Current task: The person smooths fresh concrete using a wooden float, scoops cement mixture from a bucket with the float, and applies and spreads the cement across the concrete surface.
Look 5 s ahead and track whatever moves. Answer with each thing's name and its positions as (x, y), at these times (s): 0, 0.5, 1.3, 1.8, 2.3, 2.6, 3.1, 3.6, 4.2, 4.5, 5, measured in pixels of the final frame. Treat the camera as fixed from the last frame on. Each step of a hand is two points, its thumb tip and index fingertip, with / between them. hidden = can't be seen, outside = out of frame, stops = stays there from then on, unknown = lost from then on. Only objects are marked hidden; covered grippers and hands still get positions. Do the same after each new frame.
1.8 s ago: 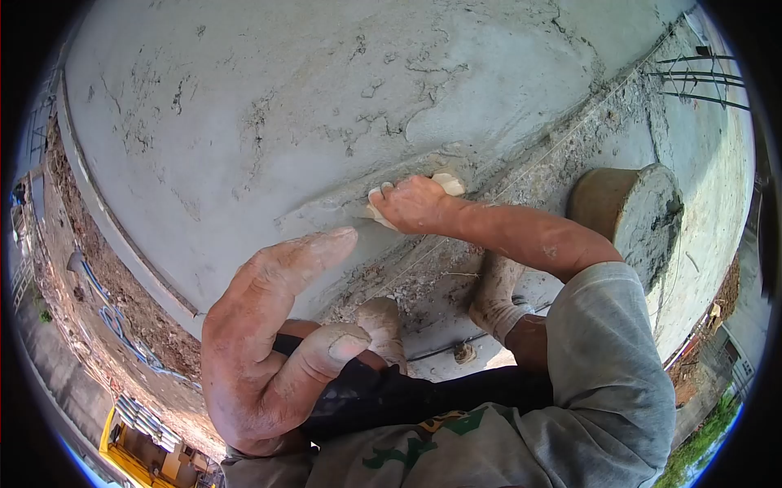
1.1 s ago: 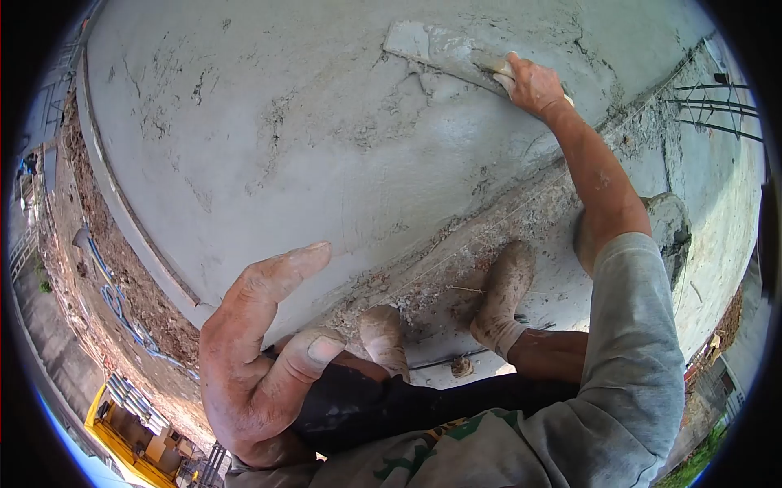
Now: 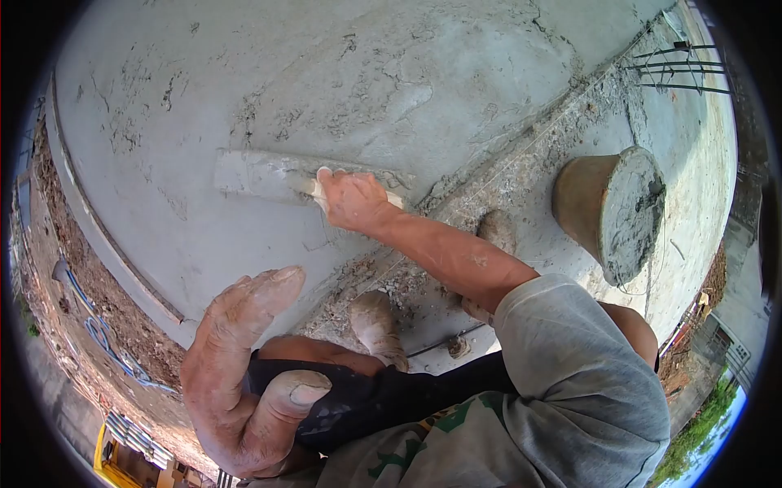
long concrete float with wooden handle: (312, 179) (523, 11) (530, 28) (447, 76) (353, 139) (313, 168) (273, 200) (404, 99) (441, 56) (291, 163) (299, 246)
left hand: (340, 392)/(277, 281) (345, 293)/(292, 225) (451, 144)/(373, 135) (293, 255)/(276, 208) (212, 355)/(206, 278) (183, 376)/(176, 300) (204, 380)/(197, 288) (291, 277)/(267, 192) (294, 268)/(292, 154) (342, 355)/(322, 260) (394, 418)/(375, 418)
right hand: (334, 199)/(333, 184) (540, 28)/(547, 22) (538, 35)/(540, 41) (468, 87)/(471, 85) (378, 160)/(384, 152) (333, 201)/(342, 192) (298, 234)/(302, 215) (387, 126)/(398, 132) (377, 134)/(399, 126) (347, 223)/(351, 198) (338, 270)/(330, 256)

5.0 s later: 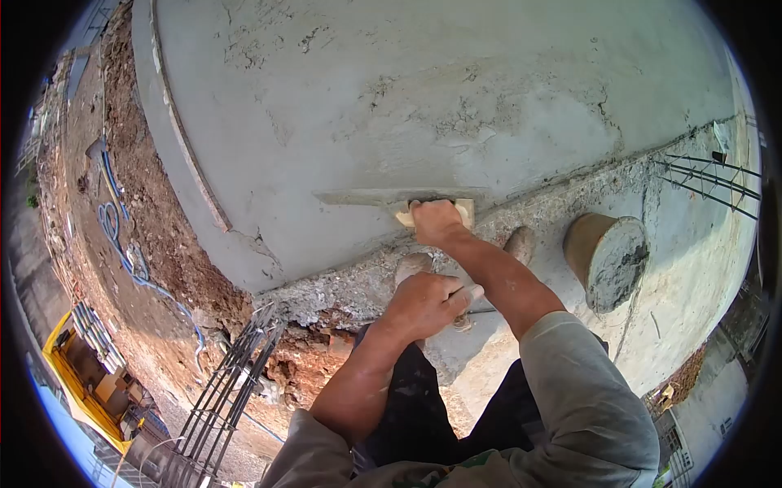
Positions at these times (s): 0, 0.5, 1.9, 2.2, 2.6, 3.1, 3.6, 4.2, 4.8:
long concrete float with wooden handle: (403, 199) (572, 252) (647, 266) (646, 269) (660, 253) (657, 235) (635, 150) (623, 110) (607, 151)
left hand: (474, 296)/(453, 303) (371, 378)/(373, 353) (607, 320)/(605, 316) (621, 328)/(621, 323) (617, 323)/(616, 317) (617, 333)/(617, 326) (606, 322)/(603, 320) (557, 348)/(548, 344) (576, 348)/(563, 347)
right hand: (425, 224)/(421, 213) (572, 330)/(581, 314) (647, 283)/(644, 274) (658, 281)/(657, 274) (676, 262)/(670, 253) (680, 250)/(673, 239) (661, 159)/(659, 152) (649, 128)/(649, 114) (629, 159)/(629, 146)

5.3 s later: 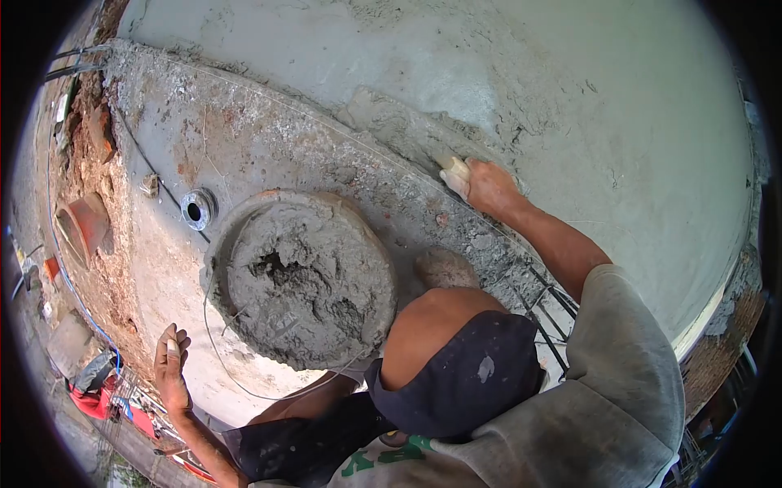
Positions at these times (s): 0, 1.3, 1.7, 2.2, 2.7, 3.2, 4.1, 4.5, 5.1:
long concrete float with wooden handle: (430, 146) (473, 148) (539, 92) (565, 108) (419, 133) (536, 93) (500, 79) (383, 110) (451, 30)
left hand: (168, 341)/(173, 327) (172, 319)/(179, 309) (174, 310)/(181, 303) (177, 324)/(184, 316) (167, 323)/(175, 313) (177, 307)/(183, 299) (180, 326)/(189, 320) (172, 317)/(180, 308) (171, 313)/(179, 306)
right hand: (448, 178)/(471, 171) (495, 180)/(514, 174) (559, 109)/(572, 111) (580, 117)/(573, 137) (450, 166)/(464, 160) (554, 109)/(571, 117) (506, 92)/(505, 106) (421, 140)/(440, 133) (472, 42)/(495, 47)

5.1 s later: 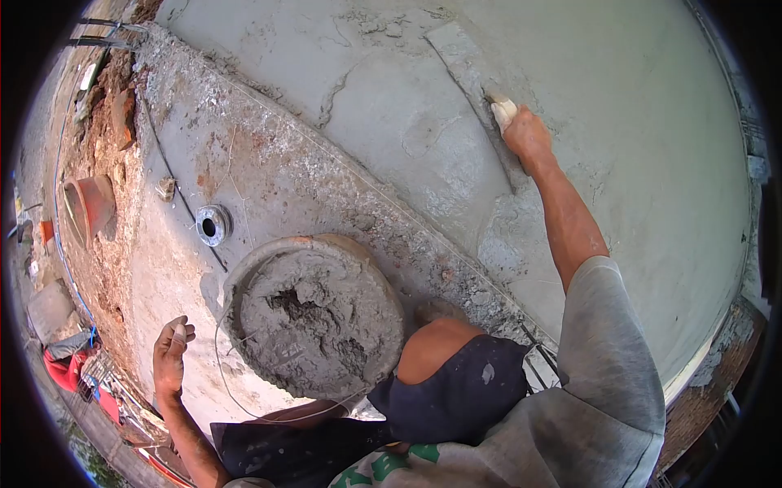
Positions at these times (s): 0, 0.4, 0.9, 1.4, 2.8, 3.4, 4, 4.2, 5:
long concrete float with wooden handle: (483, 95) (416, 127) (298, 94) (269, 82) (451, 80) (359, 113) (514, 99) (393, 93) (535, 88)
left hand: (180, 326)/(186, 319) (180, 342)/(186, 335) (187, 347)/(193, 341) (182, 349)/(187, 342) (182, 377)/(188, 364) (186, 354)/(191, 344) (184, 362)/(188, 349) (181, 358)/(184, 347) (186, 323)/(192, 315)
right hand: (500, 111)/(519, 117) (444, 156)/(462, 149) (323, 110)/(336, 96) (286, 99)/(303, 86) (460, 89)/(482, 92) (384, 134)/(400, 122) (519, 113)/(537, 119) (414, 122)/(433, 114) (543, 99)/(561, 106)

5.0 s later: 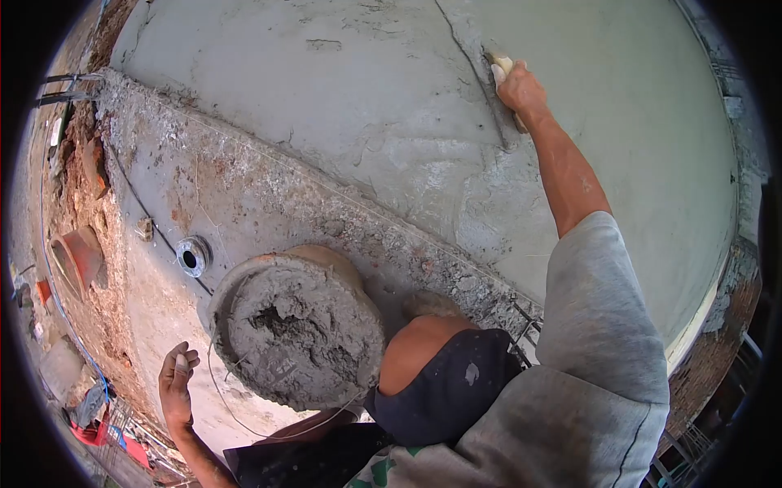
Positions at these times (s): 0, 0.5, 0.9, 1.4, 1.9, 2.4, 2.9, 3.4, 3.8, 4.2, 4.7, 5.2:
long concrete float with wooden handle: (485, 61) (452, 196) (441, 188) (562, 136) (538, 172) (396, 170) (472, 171) (583, 155) (464, 99) (335, 156) (507, 107) (520, 129)
left hand: (180, 356)/(186, 347) (187, 355)/(191, 344) (186, 351)/(191, 342) (180, 356)/(184, 347) (187, 358)/(193, 346) (183, 361)/(187, 348) (184, 341)/(188, 329) (185, 357)/(189, 347) (183, 368)/(188, 357) (184, 388)/(192, 373) (232, 414)/(241, 410) (218, 431)/(231, 428)
right hand: (495, 70)/(516, 74) (488, 230)/(500, 217) (474, 223)/(484, 209) (574, 154)/(585, 158) (546, 188)/(548, 197) (427, 201)/(441, 185) (500, 206)/(515, 198) (593, 156)/(590, 167) (470, 108)/(481, 116) (369, 181)/(376, 166) (521, 115)/(537, 117) (534, 147)/(535, 144)

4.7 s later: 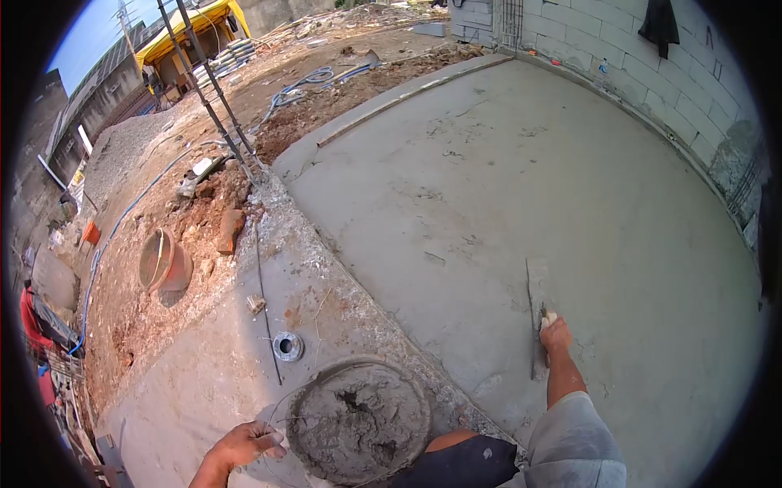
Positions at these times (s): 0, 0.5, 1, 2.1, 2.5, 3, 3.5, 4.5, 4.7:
long concrete float with wooden handle: (538, 317) (543, 328) (503, 356) (396, 214) (285, 181) (269, 264) (281, 265) (466, 321) (472, 337)
cement-filled bucket with wire handle: (359, 420) (359, 420) (359, 420) (270, 262) (269, 265) (274, 274) (278, 273) (270, 275) (270, 275)
left hand: (276, 436)/(279, 442) (274, 427)/(283, 433) (264, 420)/(270, 440) (222, 208)/(225, 223) (211, 223)/(222, 230) (195, 263)/(203, 268) (198, 267)/(205, 273) (204, 288)/(212, 294) (200, 292)/(209, 298)
right hand: (546, 321)/(558, 323) (550, 339)/(552, 338) (508, 362)/(524, 374) (413, 234)/(446, 224) (292, 190)/(299, 176) (267, 264)/(290, 259) (280, 254)/(301, 264) (478, 353)/(491, 349) (482, 367)/(491, 354)

